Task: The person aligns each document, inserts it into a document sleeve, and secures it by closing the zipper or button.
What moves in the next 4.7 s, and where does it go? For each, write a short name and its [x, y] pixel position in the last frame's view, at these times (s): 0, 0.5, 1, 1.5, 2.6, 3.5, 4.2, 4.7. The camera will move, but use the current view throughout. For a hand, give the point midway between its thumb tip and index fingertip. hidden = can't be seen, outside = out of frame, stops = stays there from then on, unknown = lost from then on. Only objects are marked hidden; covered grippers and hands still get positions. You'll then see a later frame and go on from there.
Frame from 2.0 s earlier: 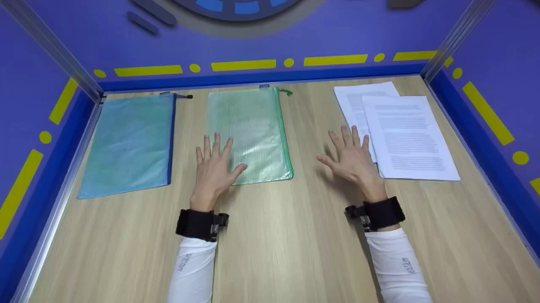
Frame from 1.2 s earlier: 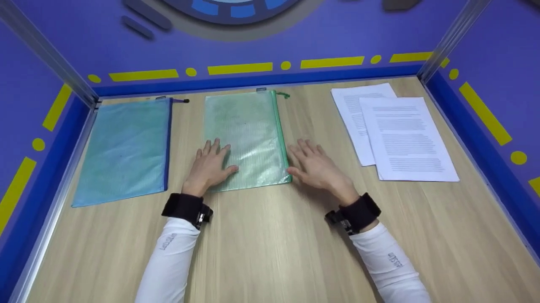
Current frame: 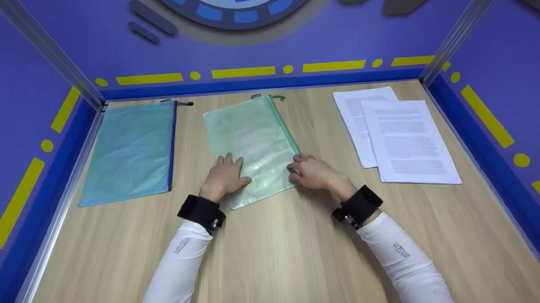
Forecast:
green mesh zipper pouch: [253, 148] [263, 156] [263, 156] [265, 157] [274, 162] [282, 164] stops
left hand: [250, 171] [264, 186] [243, 167] [245, 170] [238, 168] [246, 181] [246, 181] [233, 160]
right hand: [292, 175] [307, 168] [303, 176] [307, 172] [325, 161] [336, 141] [332, 152] [334, 150]

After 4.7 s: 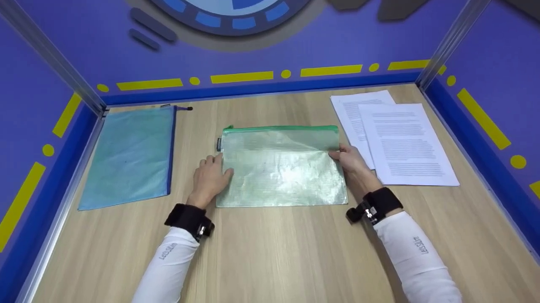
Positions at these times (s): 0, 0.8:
left hand: [231, 163] [227, 152]

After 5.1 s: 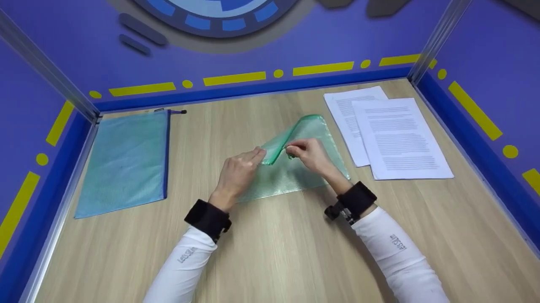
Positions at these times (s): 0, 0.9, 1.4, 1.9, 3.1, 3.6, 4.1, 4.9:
green mesh zipper pouch: [287, 163] [290, 165] [289, 167] [288, 168] [288, 171] [288, 171] [284, 174] [275, 176]
left hand: [264, 157] [265, 157] [263, 157] [255, 156] [244, 157] [247, 158] [234, 158] [224, 153]
right hand: [289, 152] [298, 147] [306, 143] [317, 139] [329, 138] [331, 138] [348, 135] [325, 134]

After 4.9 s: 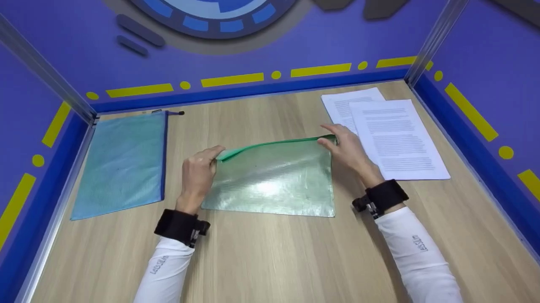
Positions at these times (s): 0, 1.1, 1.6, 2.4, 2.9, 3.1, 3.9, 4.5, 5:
green mesh zipper pouch: [273, 177] [280, 180] [275, 164] [267, 155] [263, 160] [263, 160] [254, 152] stops
left hand: [222, 154] [222, 149] [237, 161] [238, 173] [232, 169] [253, 182] [261, 191] unknown
right hand: [323, 135] [313, 151] [318, 148] [306, 160] [301, 173] [299, 190] [292, 187] [303, 170] [375, 146]

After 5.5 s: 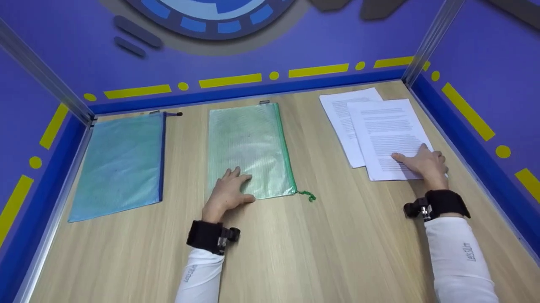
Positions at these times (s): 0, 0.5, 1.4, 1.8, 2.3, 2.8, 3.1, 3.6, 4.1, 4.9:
white printed document: [394, 138] [394, 137] [390, 135] [396, 130] [358, 117] [307, 122] [294, 128] [283, 131] [271, 127] [279, 129]
right hand: [411, 153] [412, 156] [411, 157] [418, 147] [375, 137] [328, 140] [315, 145] [304, 149] [303, 148] [314, 147]

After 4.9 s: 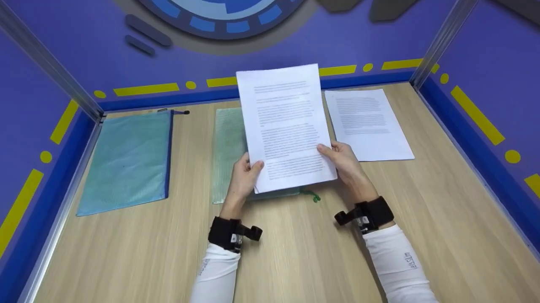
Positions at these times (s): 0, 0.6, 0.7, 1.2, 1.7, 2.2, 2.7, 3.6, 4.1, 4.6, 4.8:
green mesh zipper pouch: [233, 151] [233, 151] [233, 151] [233, 151] [233, 151] [259, 150] [259, 149] [249, 147] stops
white printed document: [286, 129] [300, 128] [306, 124] [331, 114] [343, 116] [349, 119] [344, 120] [332, 130] [333, 134] [326, 139] [323, 137]
left hand: [265, 160] [276, 164] [277, 163] [287, 165] [292, 172] [295, 172] [290, 173] [281, 163] stops
right hand: [319, 148] [334, 146] [339, 144] [359, 140] [368, 142] [374, 144] [371, 145] [365, 144] [368, 146] [359, 148] [354, 147]

